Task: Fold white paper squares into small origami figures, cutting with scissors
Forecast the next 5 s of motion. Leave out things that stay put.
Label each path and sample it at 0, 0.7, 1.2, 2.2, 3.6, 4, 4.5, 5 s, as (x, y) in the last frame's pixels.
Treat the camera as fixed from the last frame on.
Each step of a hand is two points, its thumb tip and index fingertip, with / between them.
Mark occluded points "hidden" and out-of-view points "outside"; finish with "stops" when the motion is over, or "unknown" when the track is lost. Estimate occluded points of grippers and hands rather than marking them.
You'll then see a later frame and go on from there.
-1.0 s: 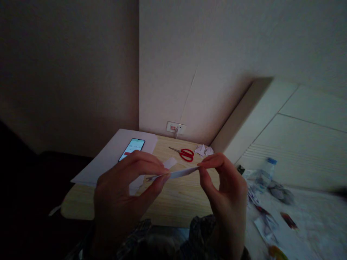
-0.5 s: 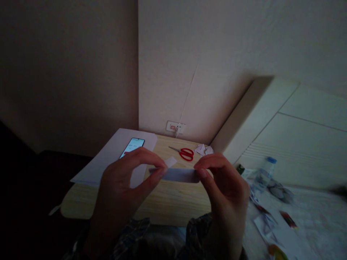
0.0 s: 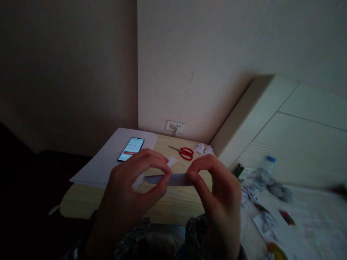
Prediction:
white paper square: (175, 180) (174, 175) (173, 169) (176, 171) (173, 173) (174, 166) (175, 167) (178, 170)
left hand: (165, 169)/(170, 175) (167, 167)/(168, 174) (165, 163)/(171, 156) (182, 183)/(181, 158) (174, 177)/(171, 146) (165, 165)/(156, 140) (167, 163)/(166, 163) (164, 161)/(163, 174)
right hand: (189, 170)/(191, 180) (191, 165)/(190, 172) (188, 168)/(187, 177) (183, 178)/(189, 156) (183, 168)/(185, 175) (190, 164)/(193, 175) (186, 164)/(188, 172) (186, 162)/(187, 173)

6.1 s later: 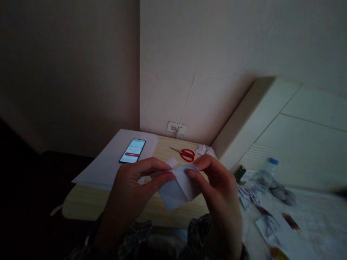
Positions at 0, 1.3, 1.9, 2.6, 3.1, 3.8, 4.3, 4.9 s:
white paper square: (177, 186) (175, 197) (173, 194) (175, 188) (176, 190) (173, 189) (169, 180) (181, 179)
left hand: (174, 172)/(171, 175) (170, 177)/(172, 182) (168, 175)/(170, 179) (168, 174)/(169, 179) (169, 173)/(170, 179) (167, 169)/(168, 178) (148, 157)/(150, 162) (173, 176)/(172, 168)
right hand: (186, 169)/(192, 178) (184, 173)/(186, 177) (189, 167)/(195, 179) (183, 169)/(185, 180) (184, 169)/(186, 175) (178, 175)/(178, 182) (189, 169)/(188, 170) (187, 164)/(191, 172)

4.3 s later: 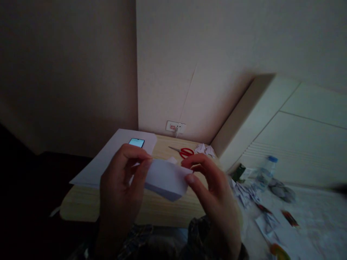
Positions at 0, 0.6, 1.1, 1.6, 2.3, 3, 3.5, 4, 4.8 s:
white paper square: (167, 179) (180, 178) (173, 179) (169, 183) (173, 193) (164, 197) (164, 198) (165, 196) (167, 197)
left hand: (146, 157)/(148, 162) (171, 175)/(170, 167) (166, 164)/(166, 163) (156, 172)/(150, 187) (165, 188)/(165, 191) (166, 189)/(163, 170) (166, 184)/(164, 173) (166, 186)/(161, 174) (169, 185)/(165, 172)
right hand: (187, 168)/(187, 169) (186, 163)/(190, 171) (181, 172)/(178, 172) (187, 177)/(186, 193) (178, 192)/(181, 189) (163, 203)/(169, 205) (169, 190)/(175, 199) (169, 190)/(176, 201) (174, 186)/(180, 199)

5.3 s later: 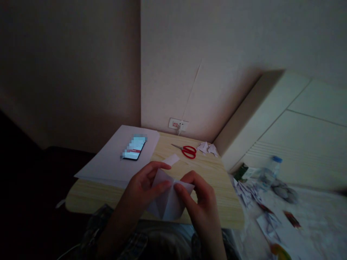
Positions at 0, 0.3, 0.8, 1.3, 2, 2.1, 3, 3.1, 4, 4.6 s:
white paper square: (170, 194) (170, 195) (170, 195) (169, 197) (170, 196) (169, 195) (168, 203) (168, 203) (169, 199) (170, 198)
left hand: (173, 180)/(168, 169) (171, 183)/(165, 169) (172, 186)/(165, 169) (173, 188)/(164, 172) (173, 187)/(166, 168) (173, 188)/(166, 168) (168, 185)/(161, 172) (167, 184)/(158, 173) (166, 186)/(160, 170) (168, 185)/(162, 169)
right hand: (177, 183)/(182, 196) (176, 183)/(181, 196) (176, 185)/(181, 197) (176, 186)/(179, 198) (176, 187)/(179, 198) (174, 188)/(177, 195) (175, 190)/(177, 199) stops

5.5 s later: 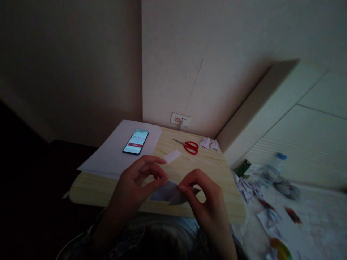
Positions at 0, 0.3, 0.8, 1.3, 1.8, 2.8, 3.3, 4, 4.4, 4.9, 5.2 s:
white paper square: (171, 193) (171, 194) (173, 191) (174, 194) (173, 193) (172, 200) (172, 198) (172, 202) (173, 199) (171, 201) (171, 201)
left hand: (167, 176)/(163, 164) (167, 178)/(161, 174) (171, 182)/(166, 162) (170, 185)/(165, 170) (169, 185)/(164, 171) (172, 188)/(168, 189) (168, 184)/(166, 184) (168, 185)/(164, 188) (173, 191)/(173, 190) (167, 185)/(163, 188) (169, 187)/(167, 190)

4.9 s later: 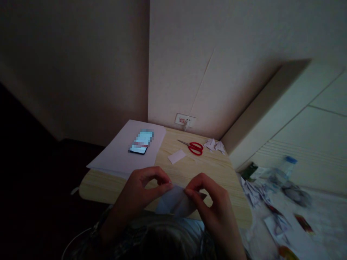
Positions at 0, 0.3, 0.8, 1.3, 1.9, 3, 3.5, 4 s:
left hand: (173, 185)/(169, 188) (174, 187)/(173, 190) (171, 186)/(169, 190) (171, 184)/(168, 187) (171, 186)/(165, 188) (177, 191)/(176, 193) (170, 186)/(168, 188) (172, 189)/(171, 193)

